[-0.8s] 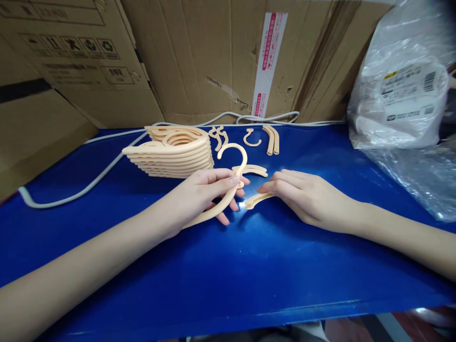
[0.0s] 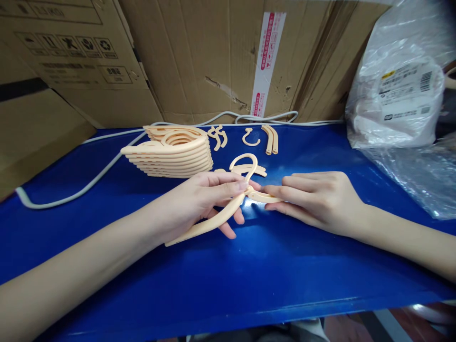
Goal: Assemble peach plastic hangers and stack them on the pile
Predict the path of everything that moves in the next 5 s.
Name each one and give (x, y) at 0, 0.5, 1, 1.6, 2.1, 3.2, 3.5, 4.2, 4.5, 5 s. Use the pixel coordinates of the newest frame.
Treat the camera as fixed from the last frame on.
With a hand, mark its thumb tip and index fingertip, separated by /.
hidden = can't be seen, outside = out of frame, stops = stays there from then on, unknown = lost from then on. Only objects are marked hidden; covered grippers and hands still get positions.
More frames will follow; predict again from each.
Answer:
peach hanger hook with one arm attached: (235, 201) (235, 199) (235, 199) (236, 197) (235, 195) (236, 199) (238, 199) (238, 199) (238, 200) (258, 207)
peach curved hanger arm: (271, 199) (269, 203) (267, 205) (267, 203) (265, 201) (268, 201) (269, 193) (267, 171) (255, 171) (253, 166)
left hand: (253, 185)/(263, 190) (252, 187)/(259, 191) (248, 189)/(255, 196) (246, 190)/(253, 197) (244, 187)/(251, 198) (247, 192)/(252, 201) (248, 194)/(243, 217) (248, 194)/(250, 207) (248, 195)/(246, 210) (261, 218)/(247, 227)
right hand: (271, 207)/(266, 195) (271, 212)/(263, 200) (266, 213)/(266, 209) (265, 211)/(269, 213) (264, 209)/(262, 207) (265, 209)/(254, 200) (267, 202)/(265, 195) (270, 203)/(252, 186) (265, 209)/(246, 182) (270, 197)/(260, 192)

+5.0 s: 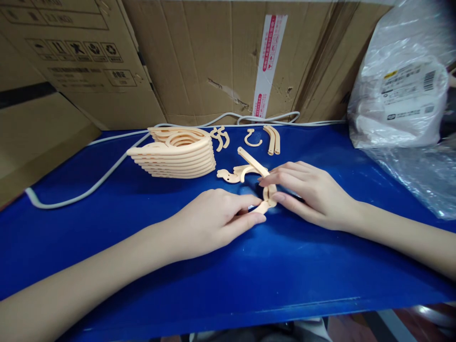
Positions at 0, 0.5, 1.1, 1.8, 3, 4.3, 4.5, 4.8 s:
peach hanger hook with one arm attached: (262, 206) (283, 198) (287, 195) (291, 188) (293, 189) (282, 174) (281, 174) (274, 193)
peach curved hanger arm: (257, 166) (269, 154) (274, 156) (276, 162) (277, 165) (284, 165) (284, 165) (274, 166)
peach hanger end extension with clip: (244, 173) (244, 173) (244, 173) (254, 174) (245, 186) (270, 228) (263, 215) (238, 196)
left hand: (265, 216)/(251, 226) (253, 213)/(253, 205) (251, 201)/(249, 195) (254, 209)/(250, 174) (229, 193)/(234, 186) (255, 216)/(287, 230) (262, 223)/(274, 228) (250, 205)/(256, 204)
right hand: (274, 196)/(264, 191) (283, 175)/(283, 170) (291, 170)/(284, 167) (291, 169)/(286, 167) (290, 166)/(288, 169) (283, 197)/(260, 189) (277, 205)/(253, 192) (274, 200)/(265, 192)

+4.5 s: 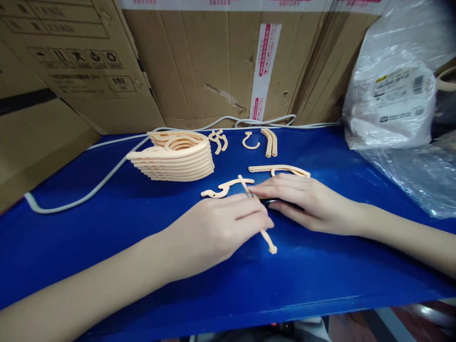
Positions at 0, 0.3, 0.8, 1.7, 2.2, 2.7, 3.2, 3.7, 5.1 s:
peach hanger hook with one arm attached: (276, 177) (271, 195) (281, 191) (282, 193) (279, 194) (278, 193) (279, 192) stops
peach curved hanger arm: (279, 168) (271, 169) (283, 161) (284, 162) (282, 162) (281, 162) (282, 162) (282, 161) (285, 160)
peach hanger end extension with clip: (258, 217) (235, 199) (213, 189) (242, 210) (243, 208) (244, 207) (245, 207) (246, 205) (236, 201)
left hand: (259, 225)/(271, 229) (247, 207)/(253, 206) (242, 193)/(241, 195) (266, 223)/(236, 218) (256, 213)/(236, 212) (254, 213)/(236, 211) (255, 216)/(236, 209) (253, 217)/(230, 208) (258, 197)/(236, 213)
right hand: (273, 206)/(250, 194) (271, 202)/(263, 194) (273, 210)/(264, 202) (273, 215)/(259, 200) (268, 213)/(263, 198) (270, 213)/(262, 199) (270, 212)/(263, 198) stops

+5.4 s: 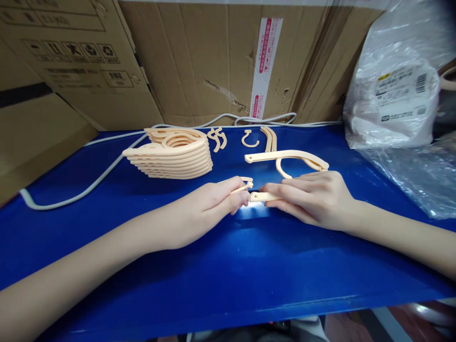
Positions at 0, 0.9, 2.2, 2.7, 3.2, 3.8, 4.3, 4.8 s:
peach curved hanger arm: (287, 154) (285, 156) (281, 164) (282, 161) (285, 157) (286, 156) (283, 161) (286, 158)
peach hanger end extension with clip: (239, 190) (242, 201) (243, 202) (235, 207) (239, 201) (240, 204) (243, 205) (240, 203)
left hand: (250, 190)/(242, 212) (251, 207)/(230, 208) (247, 201)/(226, 205) (261, 212)/(229, 222) (259, 212)/(235, 214) (257, 211)/(236, 213) (251, 209)/(227, 207) (261, 210)/(233, 218)

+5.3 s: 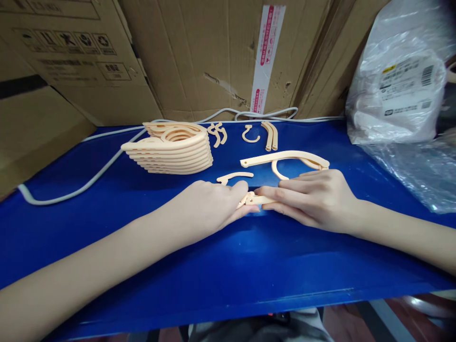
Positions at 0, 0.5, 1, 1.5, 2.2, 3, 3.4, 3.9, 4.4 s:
peach hanger hook with one arm attached: (279, 186) (280, 187) (279, 186) (278, 187) (276, 187) (274, 189) (274, 189) (275, 188) (271, 198)
peach curved hanger arm: (285, 154) (287, 154) (286, 156) (281, 164) (281, 162) (279, 165) (279, 164) (280, 160) (278, 156)
peach hanger end extension with clip: (243, 200) (243, 201) (244, 198) (247, 199) (241, 203) (239, 206) (239, 209) (241, 201) (227, 206)
left hand: (255, 206)/(231, 202) (256, 207)/(234, 210) (253, 208)/(226, 202) (250, 203)/(227, 201) (248, 202)/(230, 207) (244, 207)/(224, 214) (243, 209)/(224, 215) (250, 205)/(236, 211) (251, 203)/(248, 221)

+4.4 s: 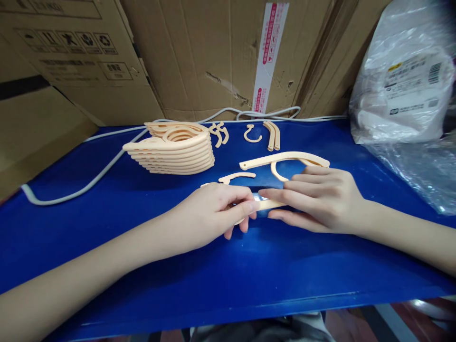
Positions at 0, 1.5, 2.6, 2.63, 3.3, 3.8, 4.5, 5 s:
peach hanger hook with one arm attached: (276, 199) (289, 212) (287, 196) (287, 196) (291, 194) (289, 197) (285, 195) (288, 199)
peach curved hanger arm: (284, 156) (271, 164) (274, 160) (274, 160) (279, 157) (284, 145) (284, 148) (278, 155)
peach hanger end extension with clip: (232, 207) (201, 180) (213, 175) (214, 175) (235, 155) (256, 177) (268, 198) (267, 207)
left hand: (257, 204)/(253, 222) (252, 212)/(249, 213) (250, 210)/(238, 204) (249, 207)/(237, 200) (245, 185)/(238, 172) (256, 209)/(246, 193) (254, 211)/(246, 209) (252, 213)/(251, 208)
right hand: (272, 212)/(264, 195) (281, 180)/(275, 180) (287, 176)/(273, 174) (287, 175)/(274, 174) (289, 177)/(276, 173) (287, 167)/(280, 162) (285, 166)/(278, 160) (285, 171)/(279, 159)

